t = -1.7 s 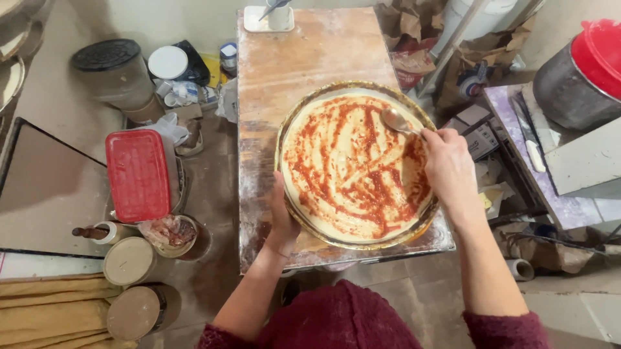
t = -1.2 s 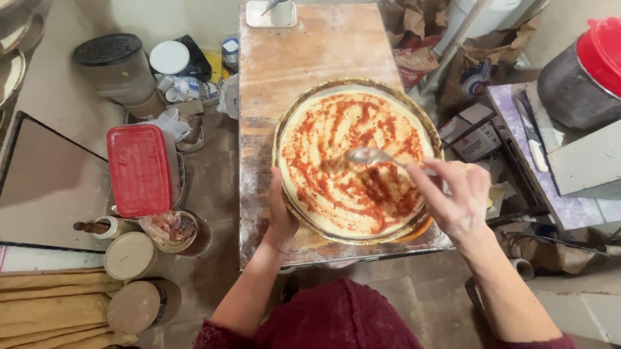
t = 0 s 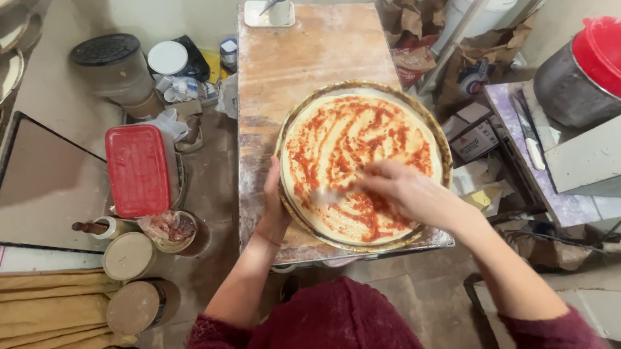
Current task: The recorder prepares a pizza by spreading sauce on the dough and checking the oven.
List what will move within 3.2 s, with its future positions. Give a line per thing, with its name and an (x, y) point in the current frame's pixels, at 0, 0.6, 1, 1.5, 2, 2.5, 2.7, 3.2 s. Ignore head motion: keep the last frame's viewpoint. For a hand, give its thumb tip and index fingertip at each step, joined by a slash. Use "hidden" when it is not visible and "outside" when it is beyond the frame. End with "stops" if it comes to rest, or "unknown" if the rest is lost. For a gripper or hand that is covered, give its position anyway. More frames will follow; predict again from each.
dark-rimmed round pizza pan with sauced dough: (364, 167) (361, 164) (374, 174) (354, 172) (355, 174) (304, 156) (293, 153) (280, 162)
metal spoon: (337, 194) (365, 190) (340, 199) (411, 143) (383, 157) (423, 194) (412, 211) (404, 235)
left hand: (275, 158)/(303, 148) (272, 155)/(301, 145) (287, 157)/(315, 150) (270, 162)/(297, 153) (271, 162)/(297, 152) (223, 167)/(252, 147) (210, 173)/(234, 150) (175, 189)/(208, 160)
right hand: (378, 192)/(358, 179) (414, 186)/(389, 174) (370, 194)/(354, 188) (441, 162)/(433, 146) (415, 177)/(405, 162) (444, 206)/(442, 198) (417, 217)/(418, 215) (377, 174)/(366, 167)

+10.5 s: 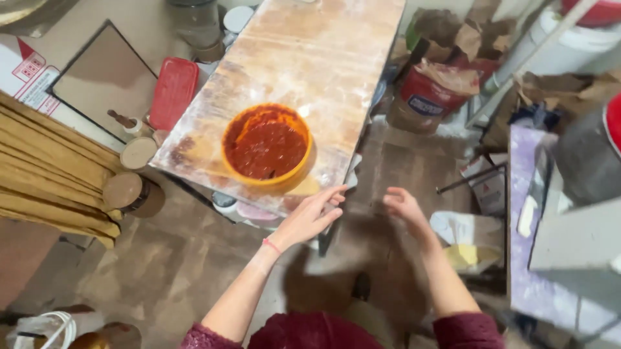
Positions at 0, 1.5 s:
white cloth towel: (353, 173) (417, 99)
left hand: (340, 215)/(346, 187) (377, 166)/(366, 124)
right hand: (385, 199)/(387, 190) (462, 91)/(441, 65)

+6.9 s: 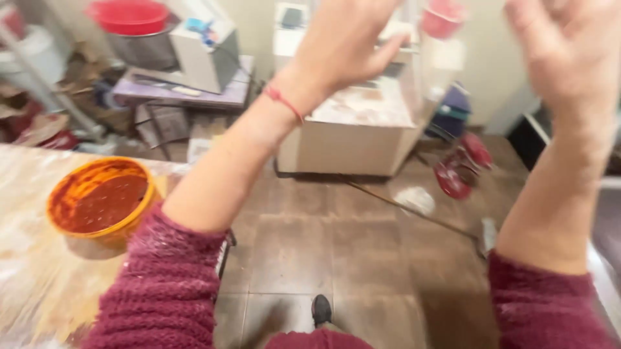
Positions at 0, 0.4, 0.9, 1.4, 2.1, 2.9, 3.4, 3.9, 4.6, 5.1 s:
metal spoon: hidden hidden (162, 169) hidden hidden hidden hidden hidden hidden (206, 172)
light-rimmed round pizza pan with dough: hidden hidden hidden hidden hidden hidden hidden hidden outside (21, 258)
left hand: (401, 33)/(398, 5) (312, 58)/(302, 5) (223, 114)/(195, 88) (135, 194)/(81, 196) outside unknown

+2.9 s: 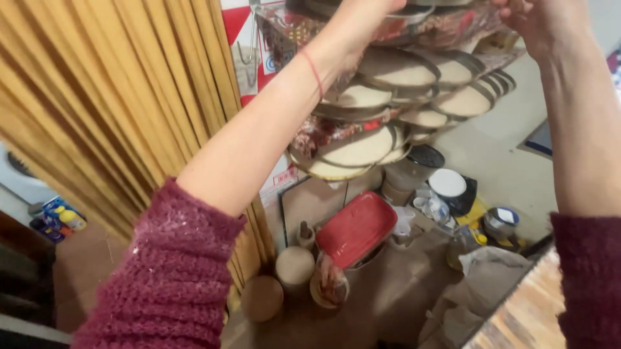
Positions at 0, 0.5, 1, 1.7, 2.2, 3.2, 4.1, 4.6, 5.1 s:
light-rimmed round pizza pan with dough: hidden outside (513, 102) outside outside (498, 335) outside outside outside
left hand: outside outside outside/(487, 0) (488, 308)/(517, 323) (431, 298)/(449, 309) (412, 281)/(435, 285) outside outside outside
right hand: outside/(529, 6) outside unknown

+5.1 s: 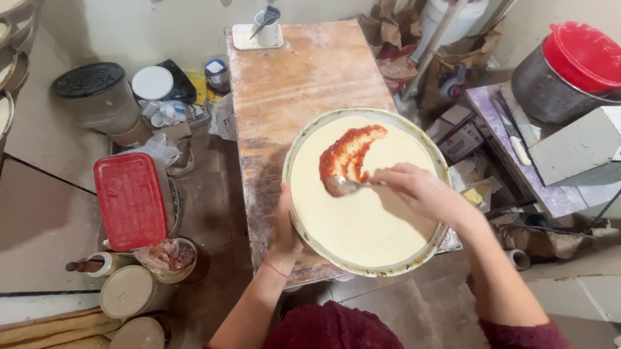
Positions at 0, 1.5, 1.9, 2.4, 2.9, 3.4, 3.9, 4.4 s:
metal spoon: (353, 185) (339, 193) (371, 141) (363, 162) (419, 195) (395, 227) (425, 197) (416, 146)
light-rimmed round pizza pan with dough: (368, 192) (385, 185) (383, 183) (388, 181) (301, 151) (293, 158) (314, 164) (342, 183)
left hand: (283, 183)/(315, 171) (297, 150)/(329, 149) (297, 138)/(328, 141) (304, 132)/(333, 138) (225, 154)/(254, 139) (215, 172)/(237, 151) (240, 167)/(266, 151) (256, 164)/(289, 154)
right hand: (394, 184)/(371, 171) (384, 187)/(360, 178) (415, 154)/(399, 140) (402, 174)/(384, 159) (453, 198)/(436, 189) (401, 229)/(391, 225) (455, 205)/(439, 194) (461, 158)/(443, 147)

